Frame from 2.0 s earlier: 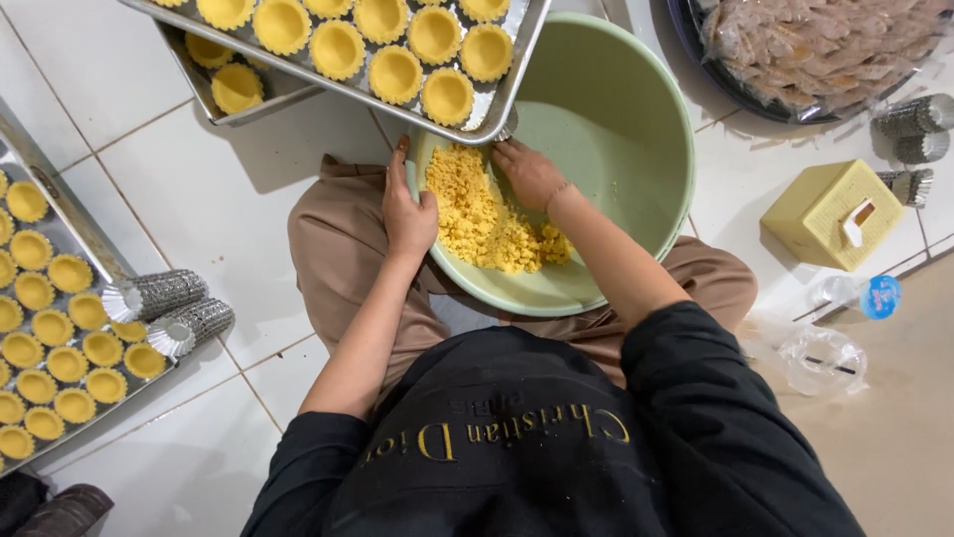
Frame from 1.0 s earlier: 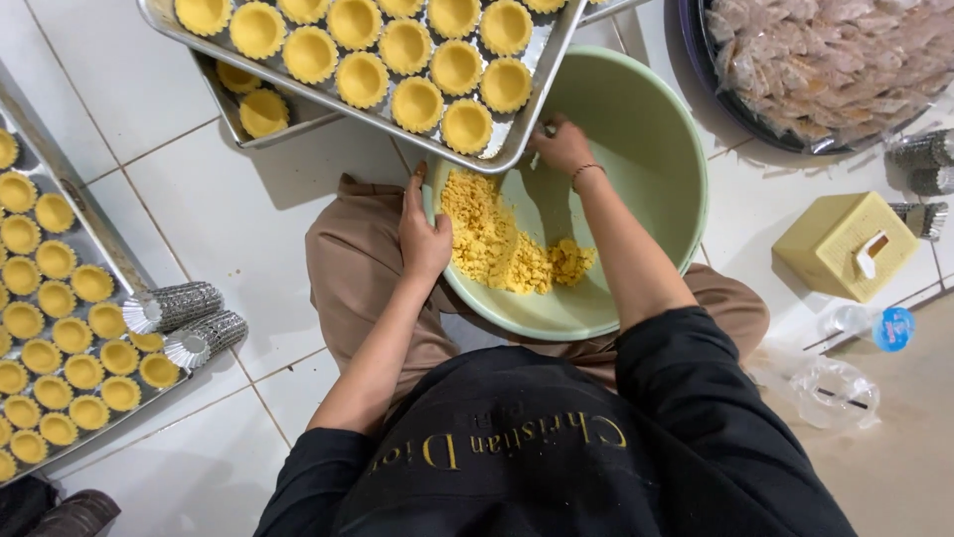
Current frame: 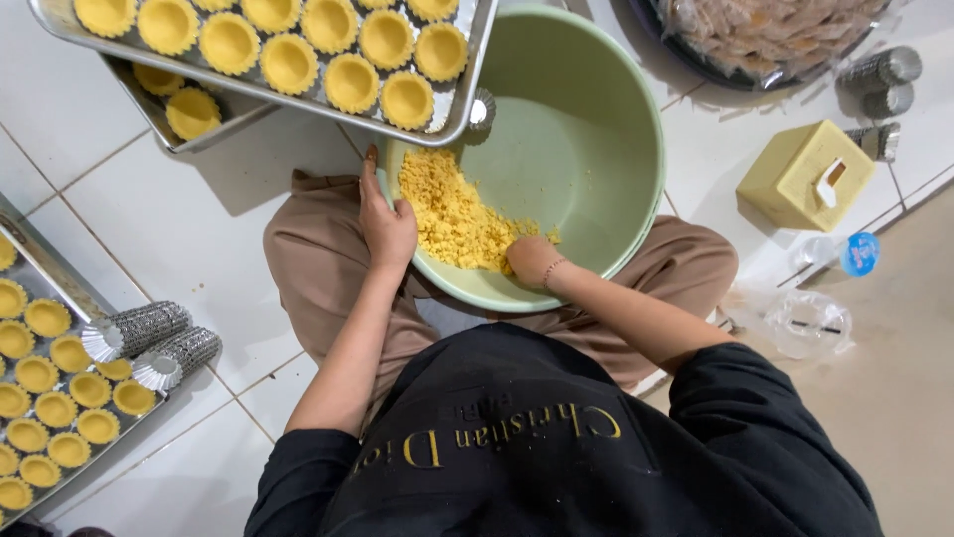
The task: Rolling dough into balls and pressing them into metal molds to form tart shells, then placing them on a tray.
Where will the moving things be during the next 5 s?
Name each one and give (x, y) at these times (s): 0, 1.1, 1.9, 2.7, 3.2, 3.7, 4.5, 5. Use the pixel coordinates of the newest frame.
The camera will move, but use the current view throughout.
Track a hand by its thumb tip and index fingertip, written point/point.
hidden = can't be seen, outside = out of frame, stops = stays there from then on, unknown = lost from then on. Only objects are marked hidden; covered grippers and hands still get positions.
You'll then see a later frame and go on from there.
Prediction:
lump of yellow dough: hidden hidden hidden hidden hidden (545, 227) (526, 214) (513, 205)
left hand: (398, 194)/(369, 151) (394, 196)/(365, 153) (395, 201)/(370, 155) (391, 192)/(366, 151) (390, 184)/(360, 146) (440, 205)/(419, 160) (550, 212)/(541, 202) (525, 205)/(526, 163)
right hand: (513, 267)/(520, 257) (486, 271)/(507, 261) (484, 284)/(483, 280) (486, 292)/(473, 276) (491, 290)/(482, 281) (553, 188)/(528, 217) (556, 181)/(512, 196) (541, 155)/(502, 178)

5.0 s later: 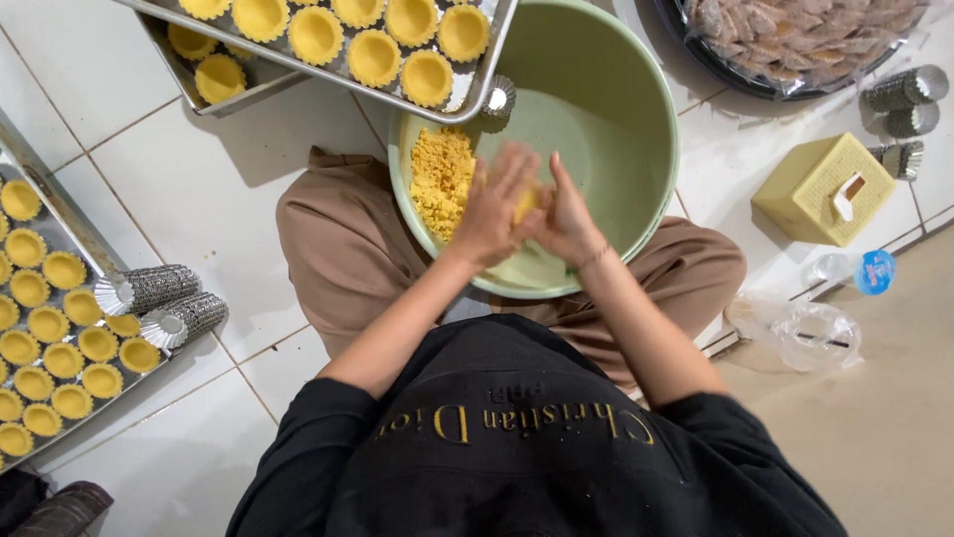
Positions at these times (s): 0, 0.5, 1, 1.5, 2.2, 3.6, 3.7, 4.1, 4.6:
fluted metal tart mold: (498, 97) (498, 97) (507, 99) (502, 189) (498, 214) (544, 238) (546, 234) (561, 245) (560, 262)
lump of yellow dough: (525, 203) (530, 262) (518, 288) (531, 267) (552, 188) (513, 204) (509, 201) (519, 214) (523, 227)
left hand: (537, 203)/(540, 162) (516, 141)/(492, 99) (505, 128)/(491, 91) (501, 172)/(487, 149) (483, 175)/(488, 167) (497, 200)/(500, 182) (496, 204)/(497, 180) (514, 225)/(512, 181) (511, 228)/(540, 167)
right hand: (555, 155)/(516, 176) (512, 266)/(535, 253) (498, 294)/(525, 297) (524, 284)/(511, 260) (526, 194)/(546, 180) (507, 212)/(505, 194) (504, 209)/(503, 192) (524, 218)/(513, 201) (529, 223)/(531, 216)

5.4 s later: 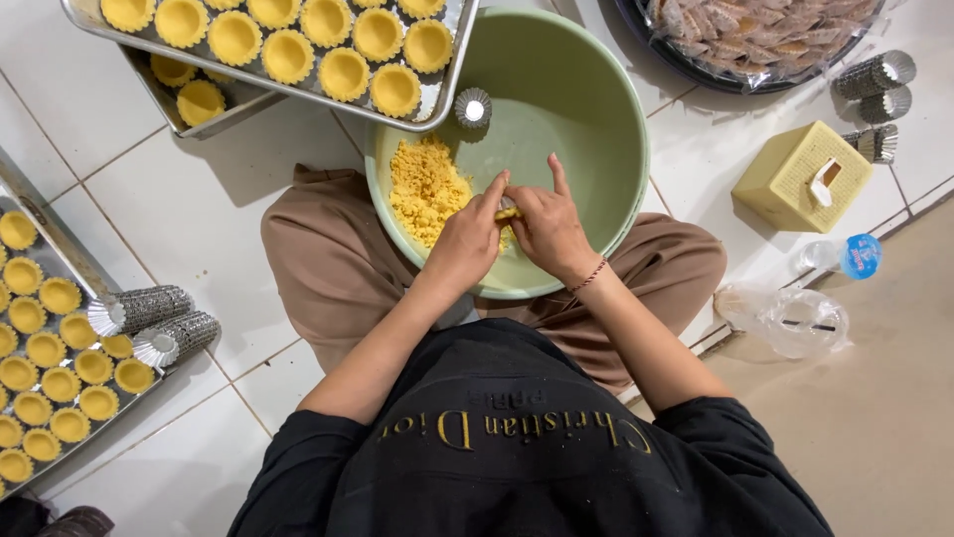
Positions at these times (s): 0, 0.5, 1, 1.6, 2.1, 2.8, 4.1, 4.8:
fluted metal tart mold: (505, 212) (512, 208) (514, 213) (517, 211) (520, 213) (522, 208) (520, 213) (535, 214)
lump of yellow dough: (505, 215) (513, 210) (515, 213) (517, 210) (522, 213) (522, 207) (520, 212) (535, 214)
left hand: (491, 225)/(507, 171) (498, 225)/(515, 180) (497, 229)/(516, 195) (505, 227)/(517, 188) (505, 228)/(521, 188) (506, 221)/(518, 175) (523, 218)/(523, 182) (506, 231)/(489, 176)
right hand: (517, 212)/(511, 195) (518, 208)/(519, 202) (523, 217)/(523, 208) (521, 210)/(525, 204) (521, 211)/(522, 208) (525, 208)/(527, 210) (524, 212)/(538, 206) (540, 205)/(543, 186)

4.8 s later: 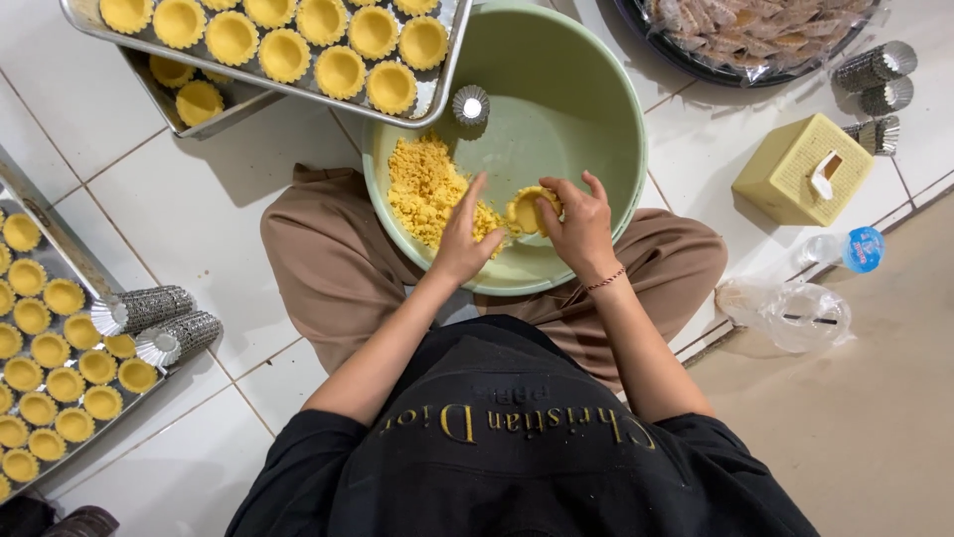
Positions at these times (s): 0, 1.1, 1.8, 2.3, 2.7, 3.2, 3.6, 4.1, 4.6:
fluted metal tart mold: (534, 210) (503, 213) (495, 213) (492, 227) (502, 228) (501, 223) (500, 219) (510, 211) (511, 228)
lump of yellow dough: (534, 210) (503, 210) (495, 212) (492, 227) (502, 228) (501, 223) (500, 219) (510, 211) (511, 228)
left hand: (505, 227)/(488, 173) (506, 224)/(513, 208) (495, 221)/(495, 198) (491, 223)/(501, 202) (497, 226)/(507, 206) (501, 222)/(512, 205) (508, 214)/(512, 194) (509, 218)/(512, 168) (509, 226)/(512, 170)
right hand: (539, 202)/(542, 183) (491, 241)/(489, 195) (502, 218)/(504, 208) (556, 201)/(558, 158) (530, 211)/(549, 162) (488, 272)/(490, 210) (503, 243)/(508, 182) (506, 209)/(518, 192) (507, 214)/(515, 198)

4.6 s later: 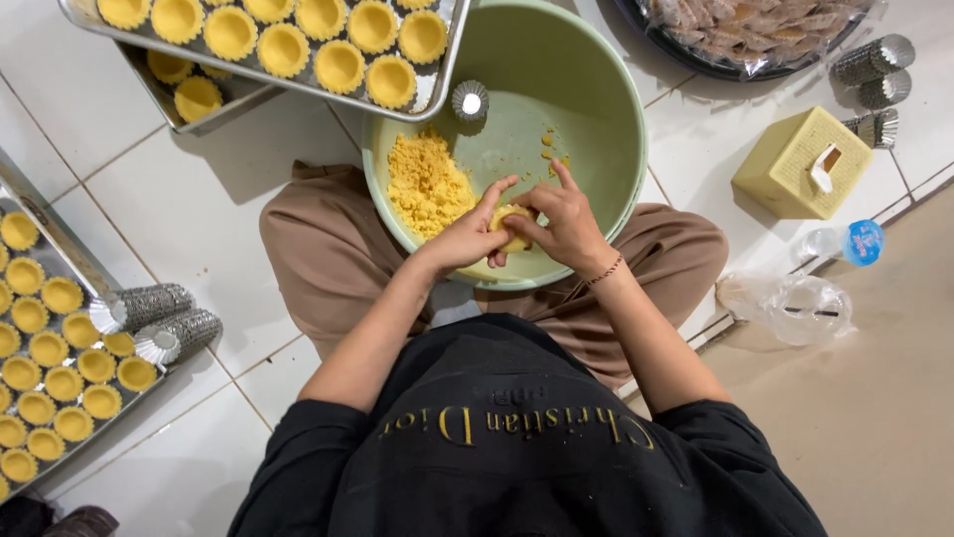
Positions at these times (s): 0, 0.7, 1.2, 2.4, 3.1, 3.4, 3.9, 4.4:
left hand: (509, 224)/(512, 168) (500, 235)/(513, 181) (503, 232)/(507, 172) (498, 226)/(511, 193) (507, 220)/(513, 203) (501, 232)/(506, 226) (514, 224)/(512, 186) (498, 226)/(510, 195)
right hand: (507, 213)/(515, 197) (503, 222)/(514, 210) (504, 221)/(518, 210) (508, 225)/(517, 177) (463, 277)/(469, 215) (494, 264)/(488, 197) (493, 229)/(517, 172) (490, 233)/(493, 181)

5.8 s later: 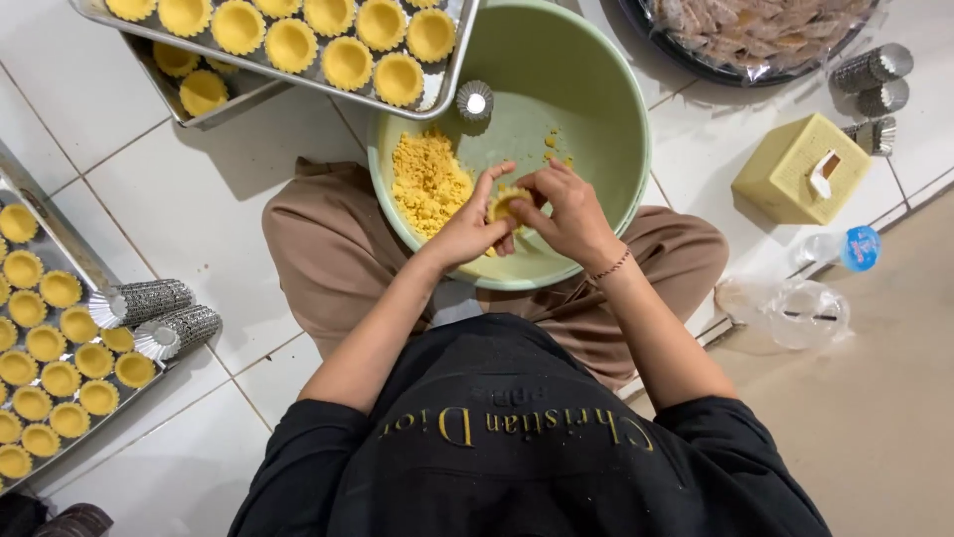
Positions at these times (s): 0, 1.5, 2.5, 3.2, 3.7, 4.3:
fluted metal tart mold: (510, 207) (516, 216) (517, 216) (532, 195) (522, 191) (536, 179)
lump of yellow dough: (510, 207) (516, 216) (517, 216) (532, 195) (522, 191) (536, 179)
left hand: (514, 220)/(513, 162) (509, 232)/(524, 148) (516, 190)/(529, 152) (490, 157)/(537, 154) (467, 145)/(530, 143) (479, 134)/(549, 131)
right hand: (513, 202)/(521, 193) (516, 211)/(522, 193) (518, 212)/(526, 185) (522, 235)/(537, 148) (519, 226)/(531, 146) (537, 165)/(546, 139)

